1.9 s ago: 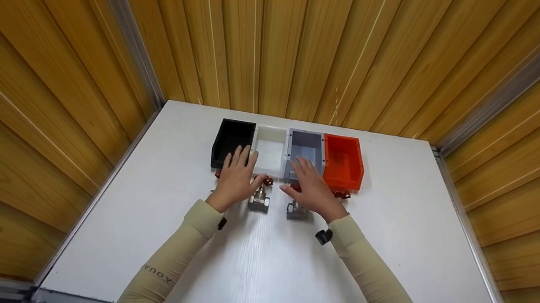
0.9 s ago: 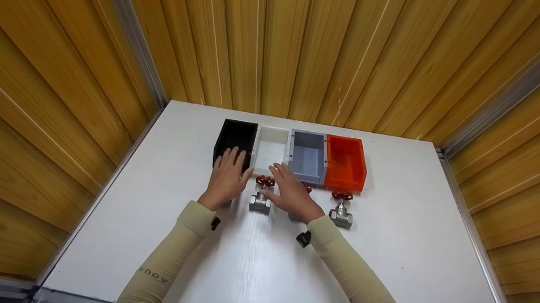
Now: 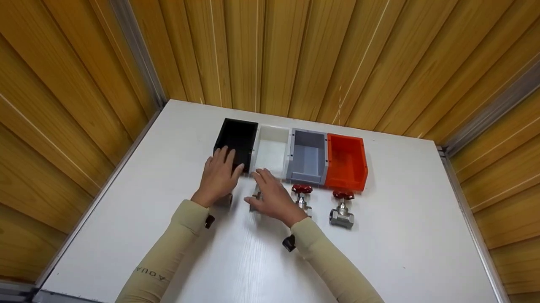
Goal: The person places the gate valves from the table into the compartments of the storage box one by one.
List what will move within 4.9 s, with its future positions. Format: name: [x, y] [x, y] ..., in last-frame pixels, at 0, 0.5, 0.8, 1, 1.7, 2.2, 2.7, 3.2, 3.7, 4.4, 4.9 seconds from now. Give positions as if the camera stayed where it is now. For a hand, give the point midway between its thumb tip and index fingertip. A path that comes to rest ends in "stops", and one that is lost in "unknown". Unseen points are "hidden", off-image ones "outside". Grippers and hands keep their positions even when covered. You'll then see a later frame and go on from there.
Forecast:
left hand: [242, 160] [239, 159] [236, 158] [234, 157] [224, 153] [220, 153] [218, 155] stops
right hand: [252, 188] [245, 191] [239, 192] [237, 193] [231, 194] [230, 193] [229, 191] [229, 192] [230, 191] stops

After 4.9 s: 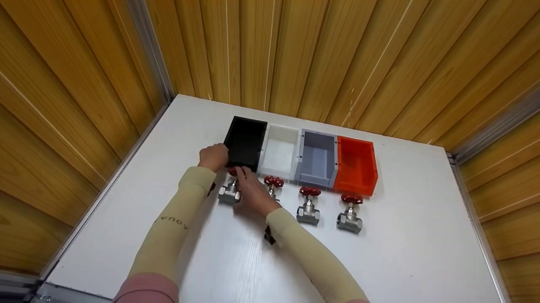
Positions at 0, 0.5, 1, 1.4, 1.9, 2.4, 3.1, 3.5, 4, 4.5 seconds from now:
steel gate valve with red handwheel: [232, 186] [233, 181] [235, 173] [239, 169] [240, 164] [240, 160] [240, 155] [241, 150] stops
right hand: [240, 188] [241, 184] [242, 177] [246, 172] [247, 167] [246, 162] [247, 156] [249, 152] [250, 149] [249, 147]

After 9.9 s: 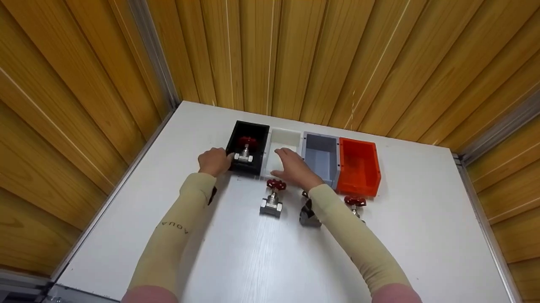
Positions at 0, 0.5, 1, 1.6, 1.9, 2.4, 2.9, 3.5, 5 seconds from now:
left hand: [232, 160] [242, 159] [255, 155] [263, 155] [266, 157] [269, 160] stops
right hand: [277, 164] [277, 174] [278, 184] [278, 193] [277, 197] stops

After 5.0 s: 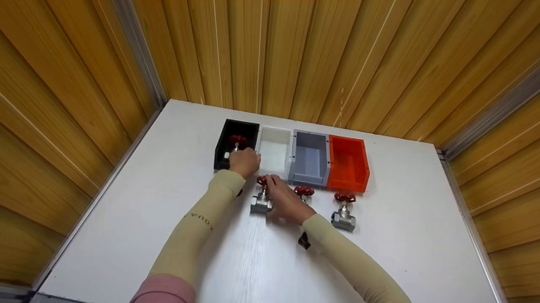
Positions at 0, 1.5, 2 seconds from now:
steel gate valve with red handwheel: [262, 195] [269, 175] [271, 170]
right hand: [271, 198] [278, 178] [279, 174]

